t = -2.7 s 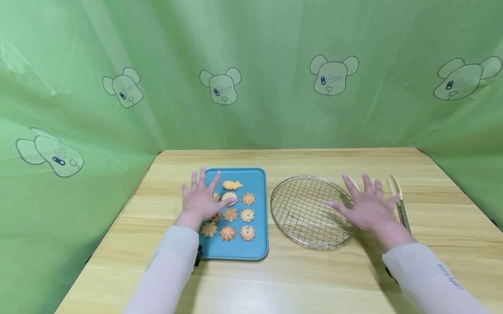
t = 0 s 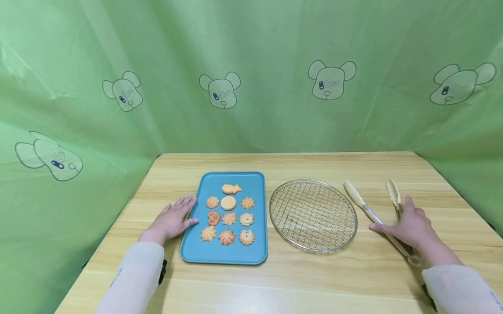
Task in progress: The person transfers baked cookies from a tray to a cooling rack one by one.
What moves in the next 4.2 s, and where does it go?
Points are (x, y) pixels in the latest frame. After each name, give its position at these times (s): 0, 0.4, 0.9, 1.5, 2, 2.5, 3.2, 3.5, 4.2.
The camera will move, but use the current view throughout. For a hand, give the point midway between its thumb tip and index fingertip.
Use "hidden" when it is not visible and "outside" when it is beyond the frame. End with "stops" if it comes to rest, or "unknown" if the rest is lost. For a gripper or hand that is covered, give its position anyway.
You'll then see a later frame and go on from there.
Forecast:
metal tongs with cream tips: (374, 218) (374, 217) (374, 217) (374, 207) (370, 205) (362, 204) (327, 212) (316, 219) (302, 238)
right hand: (402, 209) (399, 214) (398, 214) (397, 204) (390, 201) (381, 198) (345, 201) (332, 208) (314, 223)

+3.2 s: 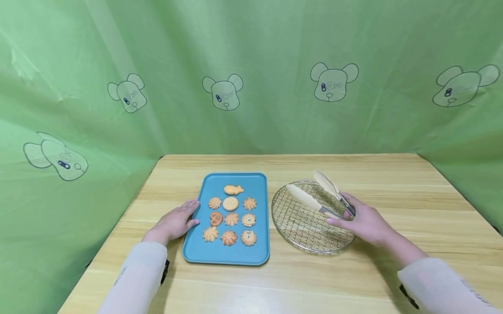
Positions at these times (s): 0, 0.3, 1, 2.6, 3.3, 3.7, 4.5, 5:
metal tongs with cream tips: (329, 214) (319, 221) (304, 239) (287, 245) (288, 242) (290, 233) (301, 222) (314, 216)
round scalloped lion-face cookie: (249, 237) (249, 237) (249, 237) (249, 237) (248, 236) (249, 223) (263, 205) (279, 198)
right hand: (347, 202) (334, 209) (316, 224) (298, 235) (298, 234) (301, 226) (311, 216) (325, 210)

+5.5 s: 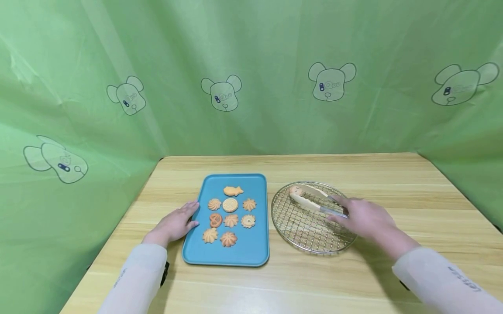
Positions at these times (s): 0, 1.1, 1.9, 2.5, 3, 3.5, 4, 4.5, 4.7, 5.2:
metal tongs with cream tips: (328, 211) (343, 208) (342, 209) (331, 210) (315, 214) (299, 219) (291, 227) (286, 232) (285, 231) (282, 229)
round scalloped lion-face cookie: (296, 191) (315, 188) stops
right hand: (339, 204) (356, 202) (359, 201) (352, 199) (334, 201) (317, 206) (306, 213) (300, 219) (298, 221) (295, 220)

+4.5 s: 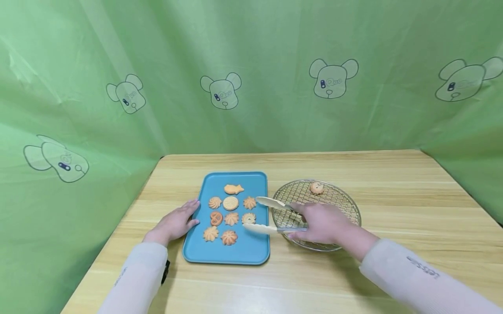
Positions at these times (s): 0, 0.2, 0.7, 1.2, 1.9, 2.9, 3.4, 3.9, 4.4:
metal tongs with cream tips: (286, 230) (285, 229) (282, 227) (281, 227) (282, 225) (297, 216) (309, 213) (320, 212) (332, 212)
pale scalloped lion-face cookie: (248, 219) (248, 219) (248, 219) (248, 219) (248, 215) (261, 200) (274, 196) (285, 193) (297, 191)
right hand: (300, 218) (298, 219) (295, 219) (294, 220) (294, 217) (309, 210) (321, 208) (331, 206) (344, 204)

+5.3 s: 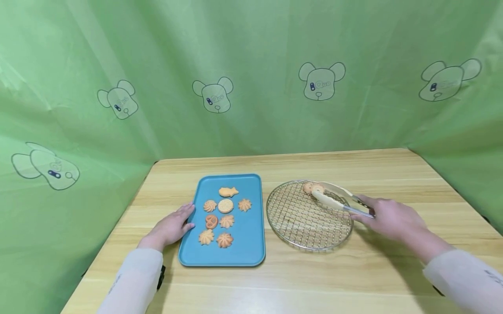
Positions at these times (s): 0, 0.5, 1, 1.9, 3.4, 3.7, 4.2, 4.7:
metal tongs with cream tips: (352, 210) (358, 212) (358, 214) (343, 216) (290, 217) (281, 218) (273, 217) (271, 215)
right hand: (363, 202) (369, 205) (370, 207) (362, 204) (305, 204) (296, 205) (288, 206) (285, 207)

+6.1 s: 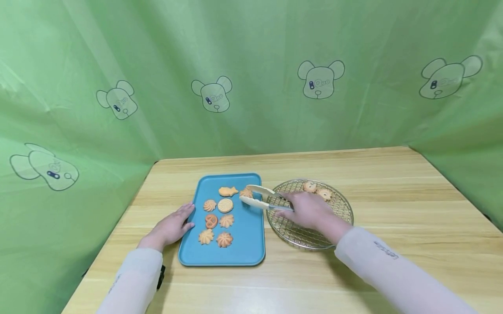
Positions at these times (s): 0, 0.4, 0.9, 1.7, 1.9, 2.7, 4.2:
metal tongs with cream tips: (277, 208) (289, 205) (304, 204) (326, 203) (331, 203) (356, 202) (379, 213)
ridged flower-shaped cookie: (246, 194) (258, 189) (271, 188) (291, 186) (296, 187) (317, 186) (337, 204)
right hand: (289, 202) (300, 199) (315, 197) (336, 196) (341, 196) (366, 196) (387, 207)

